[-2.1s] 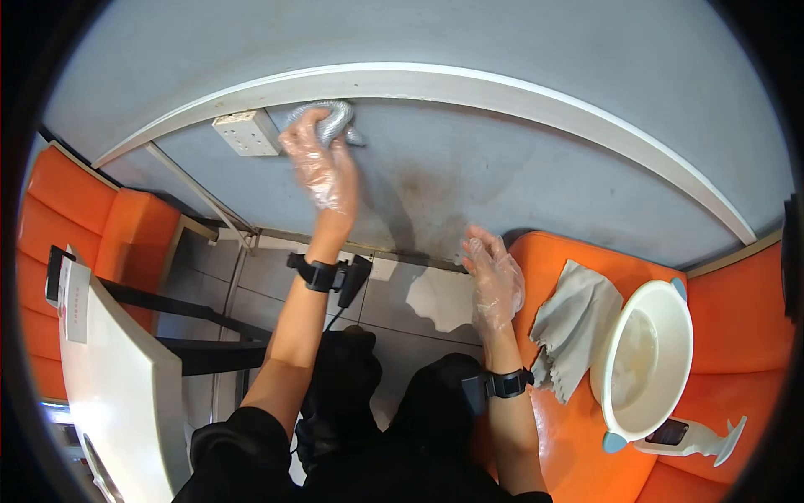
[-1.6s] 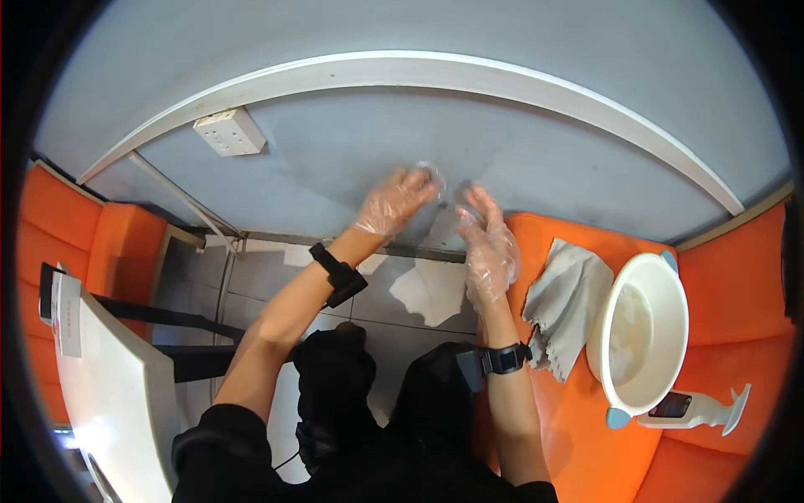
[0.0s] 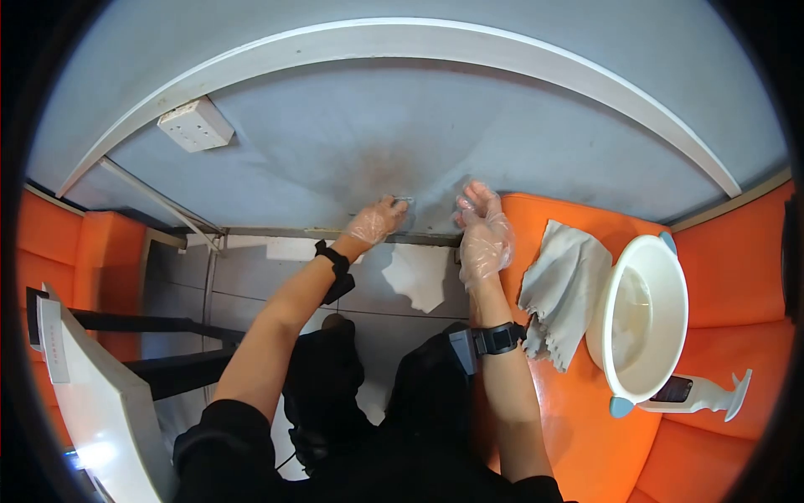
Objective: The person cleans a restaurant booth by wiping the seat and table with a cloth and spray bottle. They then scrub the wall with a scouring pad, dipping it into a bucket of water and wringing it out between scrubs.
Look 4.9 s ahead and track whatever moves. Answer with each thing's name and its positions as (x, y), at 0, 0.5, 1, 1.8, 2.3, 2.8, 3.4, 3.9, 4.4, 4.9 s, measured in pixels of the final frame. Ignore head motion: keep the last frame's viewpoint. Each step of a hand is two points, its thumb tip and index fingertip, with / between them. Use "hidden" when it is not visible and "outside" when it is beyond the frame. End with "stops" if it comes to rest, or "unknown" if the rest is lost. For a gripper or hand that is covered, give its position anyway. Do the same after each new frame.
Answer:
silver mesh scouring cloth: (400, 209) (397, 208) (390, 152) (371, 194) (322, 210) (364, 226) (357, 229) (340, 183) (344, 217) (288, 194)
left hand: (396, 218)/(408, 207) (391, 218)/(401, 209) (378, 170)/(393, 150) (354, 206)/(371, 190) (322, 215)/(314, 206) (359, 231)/(354, 220) (349, 234)/(347, 221) (346, 200)/(347, 186) (339, 226)/(336, 213) (288, 197)/(276, 188)
right hand: (469, 209)/(474, 185) (459, 207)/(464, 185) (448, 205)/(453, 186) (394, 215)/(396, 203) (399, 223)/(400, 213) (403, 224)/(397, 222) (419, 211)/(410, 209) (409, 209)/(403, 205) (404, 219)/(399, 213) (401, 223)/(398, 217)

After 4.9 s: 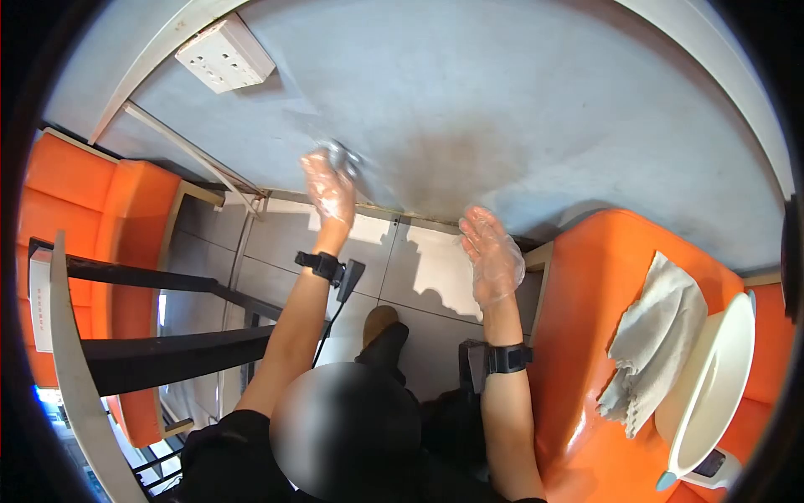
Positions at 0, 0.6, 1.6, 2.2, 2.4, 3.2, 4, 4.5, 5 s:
silver mesh scouring cloth: (340, 160) (516, 218) (466, 176) (296, 60) (215, 119) (436, 254) (456, 276) (440, 269) (428, 237)
white plastic basin with blue handles: (708, 385) (708, 385) (715, 388) (668, 350) (510, 298) (435, 285) (445, 292) (434, 287) (427, 283)
left hand: (340, 164)/(326, 150) (520, 206)/(496, 167) (459, 142)/(464, 124) (209, 65)/(229, 17) (139, 159)/(158, 58) (433, 264)/(436, 239) (442, 281)/(448, 276) (434, 277)/(439, 263) (420, 243)/(429, 226)

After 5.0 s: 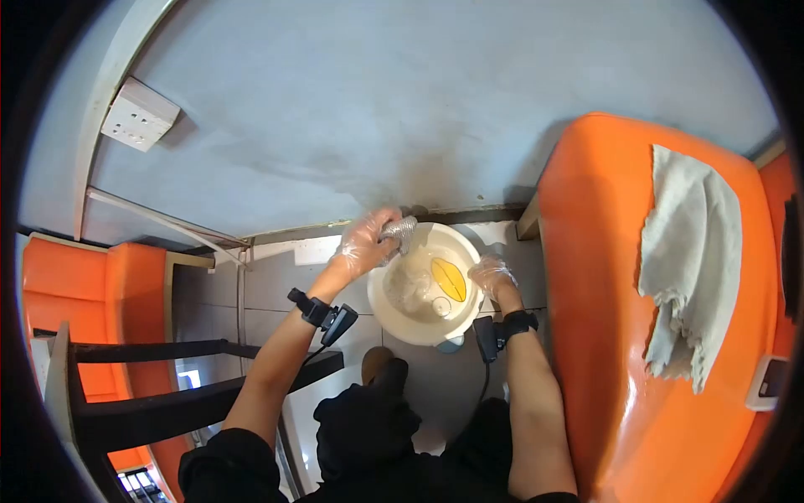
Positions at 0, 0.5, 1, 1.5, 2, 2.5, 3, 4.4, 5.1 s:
silver mesh scouring cloth: (400, 231) (402, 162) (445, 203) (424, 276) (439, 247) (436, 248) (373, 171) (592, 61) (454, 148)
white plastic basin with blue handles: (425, 284) (444, 290) (444, 290) (449, 273) (442, 274) stops
left hand: (393, 241)/(396, 220) (384, 177)/(399, 143) (425, 220)/(445, 198) (422, 281)/(422, 264) (440, 255)/(430, 231) (445, 276)/(433, 227) (373, 183)/(364, 137) (573, 89)/(617, 80) (437, 170)/(474, 159)
right hand: (473, 273)/(474, 274) (495, 275)/(499, 266) (481, 216)/(488, 220) (500, 273)/(506, 273) (444, 221)/(454, 218) (455, 220)/(442, 232) (472, 198)/(455, 202) (488, 189)/(475, 189) (500, 213)/(487, 211)

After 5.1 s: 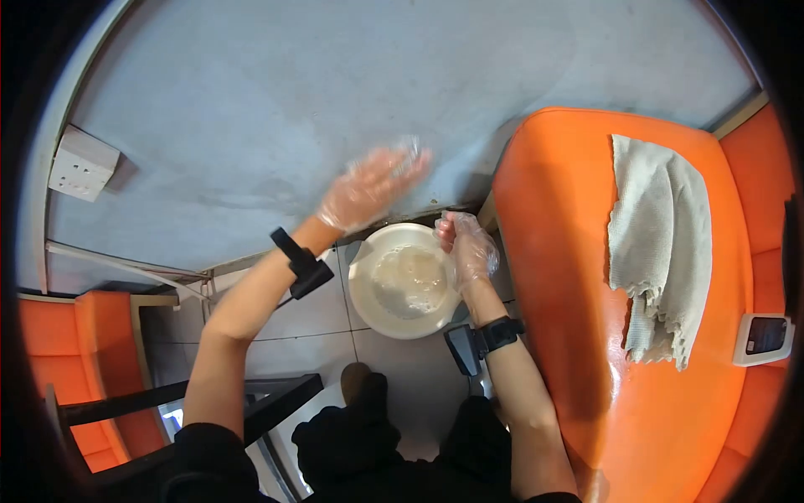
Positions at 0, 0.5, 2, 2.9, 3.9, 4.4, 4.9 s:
silver mesh scouring cloth: (404, 156) (460, 135) (440, 77) (420, 48) (714, 63) (679, 34) (693, 55)
left hand: (389, 180)/(426, 166) (441, 164)/(478, 144) (410, 101)/(470, 81) (401, 85)/(433, 53) (609, 154)/(629, 130) (672, 226)/(668, 202) (673, 221)/(672, 197)
right hand: (457, 215)/(444, 215) (459, 225)/(448, 228) (495, 153)/(434, 151) (516, 86)/(429, 84) unknown

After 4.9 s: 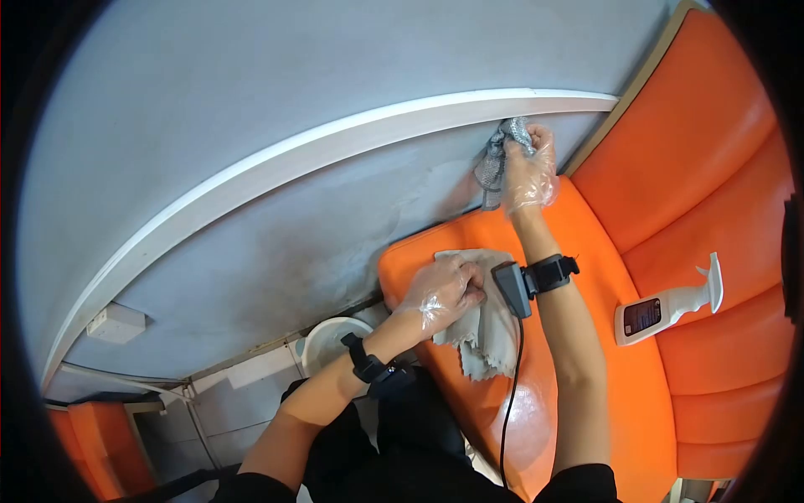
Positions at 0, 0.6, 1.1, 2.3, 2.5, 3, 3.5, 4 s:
silver mesh scouring cloth: (500, 157) (464, 161) (455, 164) (410, 204) (500, 175) (402, 222) (404, 232) (390, 249)
white spray bottle: (665, 311) (665, 311) (665, 311) (665, 311) (665, 311) (665, 311) (665, 311) (653, 291)
left hand: (476, 298)/(473, 284) (388, 235)/(397, 241) (382, 230)/(393, 233) (363, 238)/(370, 236) (375, 239)/(383, 238) (398, 233)/(403, 222) (377, 232)/(404, 217) (389, 263)/(376, 234)
right hand: (507, 143)/(520, 129) (475, 187)/(456, 179) (472, 192)/(449, 179) (433, 228)/(420, 226) (510, 194)/(493, 194) (441, 258)/(438, 201) (696, 323)/(696, 322) (668, 254)/(673, 218)

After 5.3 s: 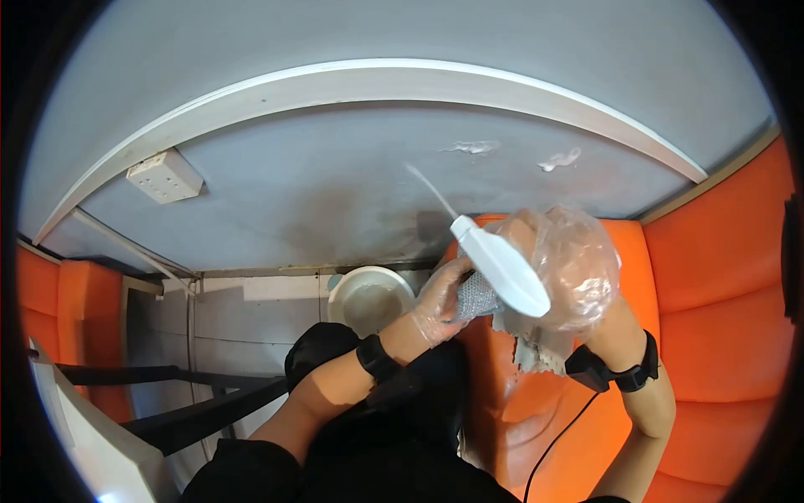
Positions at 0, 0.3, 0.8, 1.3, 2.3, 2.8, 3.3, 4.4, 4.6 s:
silver mesh scouring cloth: (477, 296) (483, 301) (433, 331) (429, 358) (437, 294) (457, 246) (454, 196) (458, 198) (483, 173)
white spray bottle: (540, 274) (556, 272) (535, 289) (498, 278) (567, 268) (683, 289) (689, 322) (688, 314) (688, 314)
left hand: (477, 255)/(494, 252) (482, 271)/(498, 271) (432, 313)/(441, 307) (427, 323)/(438, 310) (432, 311)/(444, 277) (450, 240)/(461, 230) (455, 198)/(442, 171) (455, 217)/(457, 173) (475, 206)/(487, 157)
right hand: (508, 271)/(496, 243) (507, 277)/(505, 254) (489, 310)/(490, 297) (439, 310)/(434, 294) (559, 264)/(565, 253) (693, 227)/(691, 215) (720, 306)/(722, 299) (651, 305)/(637, 272) (658, 301)/(632, 261)

